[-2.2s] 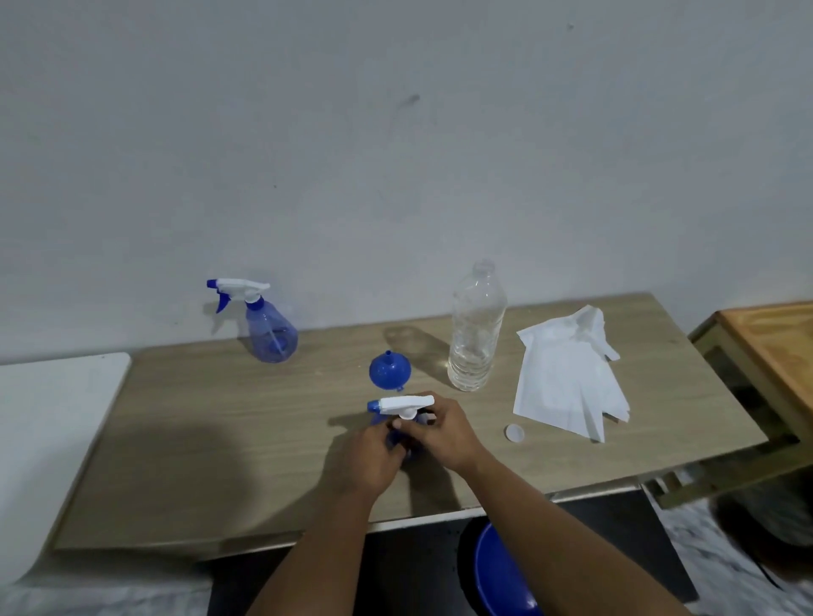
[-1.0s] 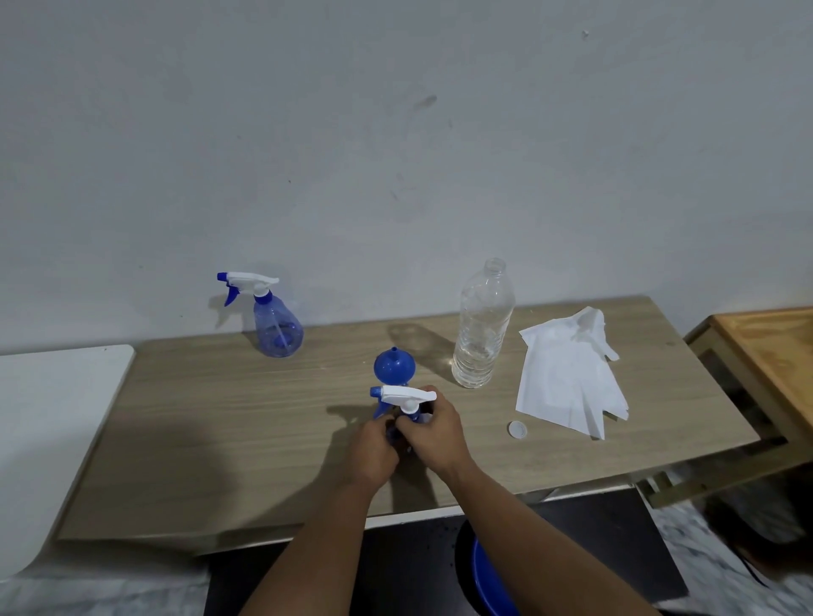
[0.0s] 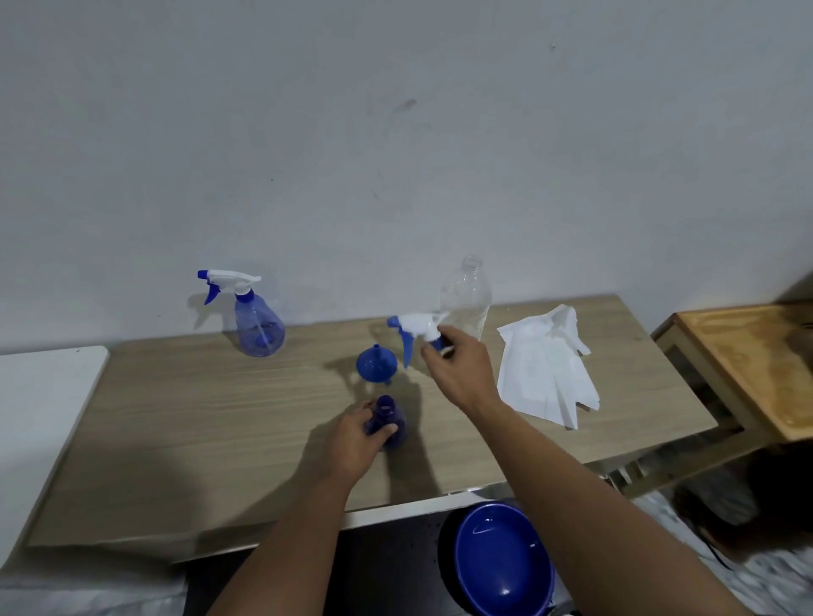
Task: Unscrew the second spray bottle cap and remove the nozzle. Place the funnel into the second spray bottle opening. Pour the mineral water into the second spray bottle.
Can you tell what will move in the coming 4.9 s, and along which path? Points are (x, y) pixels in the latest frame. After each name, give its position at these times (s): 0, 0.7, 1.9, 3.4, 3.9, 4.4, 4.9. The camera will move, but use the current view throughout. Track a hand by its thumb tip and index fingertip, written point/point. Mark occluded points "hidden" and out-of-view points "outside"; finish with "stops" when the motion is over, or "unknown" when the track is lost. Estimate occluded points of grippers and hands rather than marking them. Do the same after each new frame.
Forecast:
white and blue trigger spray nozzle: (420, 326) (420, 409) stops
blue plastic funnel: (376, 363) (376, 363) (368, 327) (378, 376) stops
clear plastic water bottle: (465, 309) (465, 309) (465, 309) (465, 309) (474, 320) (469, 322) (487, 433)
left hand: (392, 431)/(386, 421) (391, 431)/(382, 413) (391, 420)/(377, 402) (403, 415)/(350, 348) (401, 410)/(359, 354) (402, 418)/(355, 351) (395, 411)/(359, 360)
right hand: (426, 346)/(430, 355) (417, 379)/(422, 386) (353, 315)/(376, 304) (433, 335)/(493, 297) (452, 307)/(485, 292) (441, 297)/(475, 255) (438, 409)/(442, 369)

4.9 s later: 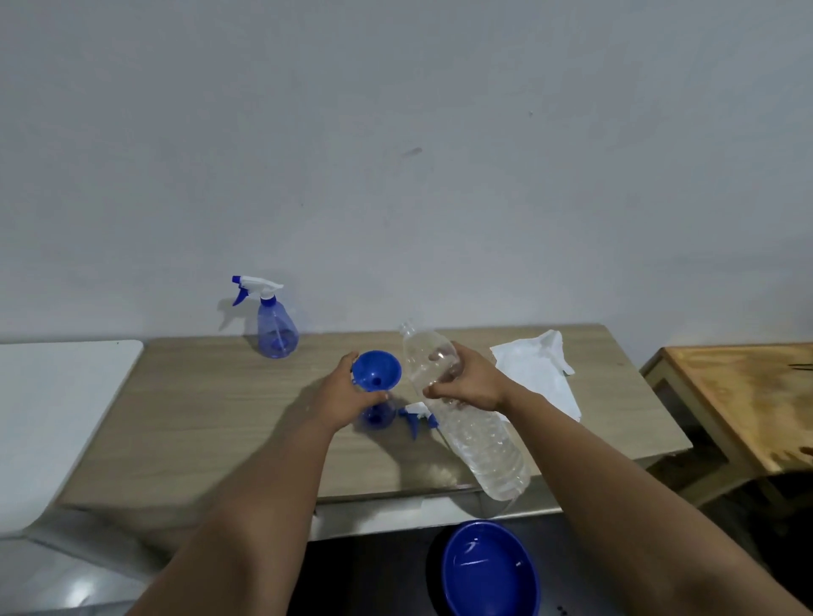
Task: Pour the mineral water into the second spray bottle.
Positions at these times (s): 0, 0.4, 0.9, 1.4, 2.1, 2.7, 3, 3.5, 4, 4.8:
clear plastic water bottle: (467, 417) (473, 434) (474, 434) (474, 430) (474, 427) (473, 426) (473, 425) (475, 424) (475, 424) (484, 348)
right hand: (427, 395)/(432, 363) (426, 415)/(431, 386) (432, 417)/(431, 393) (430, 420)/(428, 395) (434, 415)/(436, 394) (434, 413)/(436, 394) (436, 412)/(438, 394) (433, 415)/(440, 394) (440, 413)/(444, 392) (462, 325)/(486, 300)

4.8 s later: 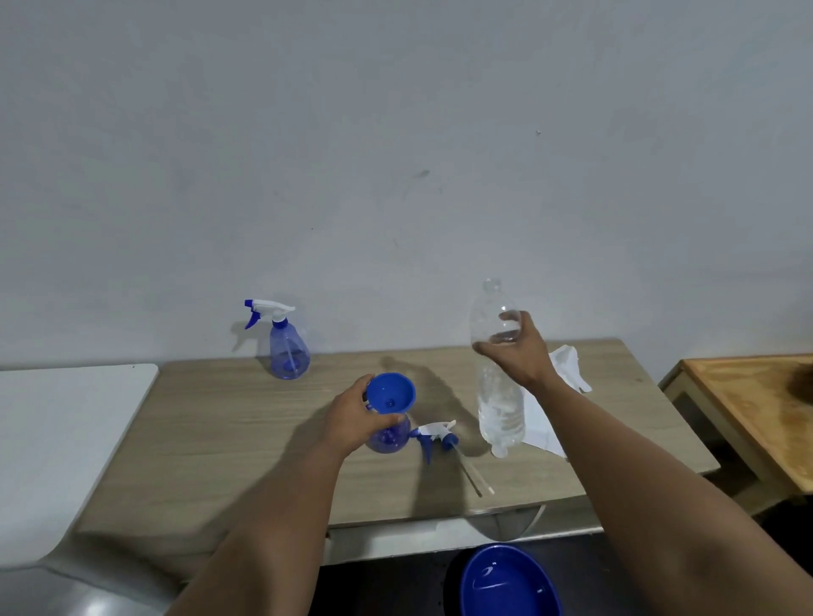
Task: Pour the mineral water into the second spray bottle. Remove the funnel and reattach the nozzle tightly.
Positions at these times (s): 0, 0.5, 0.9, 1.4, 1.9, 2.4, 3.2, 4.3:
round blue spray bottle body: (390, 437) (391, 432) (391, 430) (390, 431) (391, 434) (390, 425) (385, 421) (401, 439)
blue plastic funnel: (390, 394) (390, 393) (390, 393) (390, 393) (378, 396) (395, 374) (403, 389) (406, 391)
clear plastic water bottle: (498, 370) (469, 357) (466, 350) stops
left hand: (404, 421)/(388, 387) (399, 421)/(380, 380) (400, 422)/(386, 380) (387, 432)/(384, 400) (389, 426)/(383, 423) (399, 423)/(399, 410) (392, 420)/(391, 409) (403, 443)/(408, 424)
right hand: (474, 347)/(499, 321) (448, 353)/(479, 325) (453, 381)/(484, 353) (439, 387)/(433, 378) (386, 423)/(380, 379) (389, 397)/(399, 359) (393, 401)/(414, 385) (446, 435)/(456, 442)

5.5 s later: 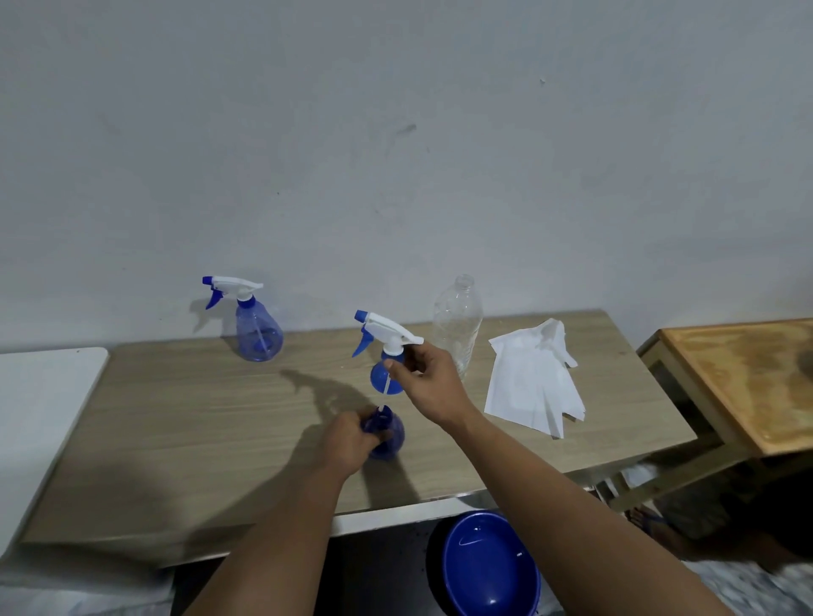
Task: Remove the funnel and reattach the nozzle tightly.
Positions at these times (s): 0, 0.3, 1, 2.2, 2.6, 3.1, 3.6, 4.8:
round blue spray bottle body: (384, 436) (383, 435) (384, 441) (382, 442) (382, 444) (383, 444) (384, 441) (363, 530)
white and blue trigger spray nozzle: (387, 333) (378, 369) (383, 399) (388, 398) (387, 400) (390, 401) (389, 399) (329, 453)
left hand: (392, 437)/(388, 426) (387, 439)/(389, 427) (377, 446)/(387, 433) (376, 442)/(389, 431) (378, 439)/(392, 424) (375, 439)/(385, 431) (384, 435)/(381, 426) (269, 498)/(247, 475)
right hand: (390, 364)/(387, 352) (383, 399)/(382, 383) (378, 427)/(390, 414) (378, 427)/(393, 403) (382, 428)/(389, 400) (380, 425)/(394, 410) (378, 419)/(383, 414) (323, 462)/(317, 468)

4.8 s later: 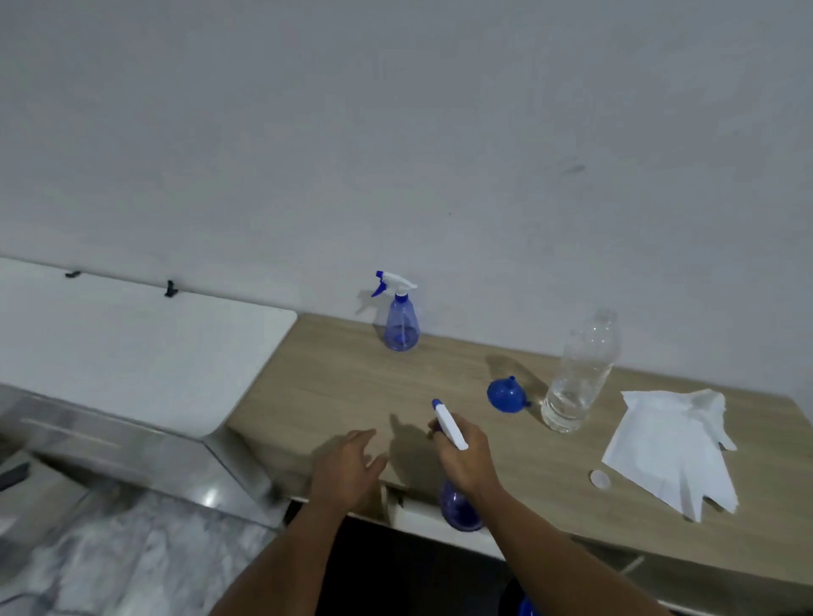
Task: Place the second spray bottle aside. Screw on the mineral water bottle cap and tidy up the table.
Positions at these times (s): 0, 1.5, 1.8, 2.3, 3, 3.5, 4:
round blue spray bottle body: (462, 505) (401, 466) (367, 380) (338, 305) (352, 327) stops
white and blue trigger spray nozzle: (450, 425) (371, 386) (343, 314) (324, 253) (349, 287) stops
left hand: (391, 450)/(377, 429) (350, 430)/(336, 404) (359, 398)/(354, 365) (336, 320)/(333, 295) (343, 328)/(345, 315) (371, 359)/(362, 340) (562, 388)/(543, 336)
right hand: (439, 439)/(433, 441) (360, 389)/(374, 404) (329, 316)/(337, 329) (317, 270)/(335, 265) (352, 312)/(357, 301) (398, 358)/(398, 355) (586, 456)/(594, 449)

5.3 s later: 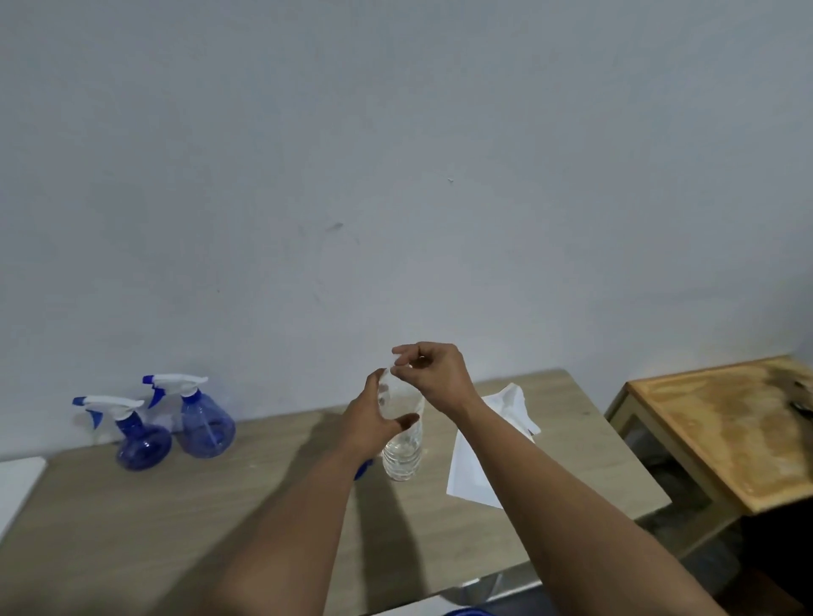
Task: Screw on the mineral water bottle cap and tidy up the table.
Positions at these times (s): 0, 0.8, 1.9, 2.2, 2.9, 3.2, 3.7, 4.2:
blue plastic funnel: (363, 469) (363, 469) (363, 469) (363, 469) (353, 457) (343, 424) (336, 414) (334, 414)
clear plastic water bottle: (401, 425) (403, 427) (402, 421) (401, 419) (400, 415) (388, 374) (368, 364) (365, 366)
small white bottle cap: (403, 362) (406, 364) (403, 367) (400, 370) (398, 369) (394, 321) (369, 319) (362, 322)
left hand: (421, 417)/(385, 369) (422, 419)/(390, 373) (422, 430)/(389, 373) (374, 475)/(345, 421) (358, 468)/(342, 442) (350, 436)/(333, 411) (340, 428)/(329, 405) (341, 438)/(326, 416)
right hand: (398, 372)/(400, 370) (389, 370)/(405, 359) (390, 378)/(402, 365) (376, 414)/(411, 371) (378, 431)/(404, 402) (366, 393)/(391, 367) (348, 380)/(375, 359) (363, 392)/(408, 348)

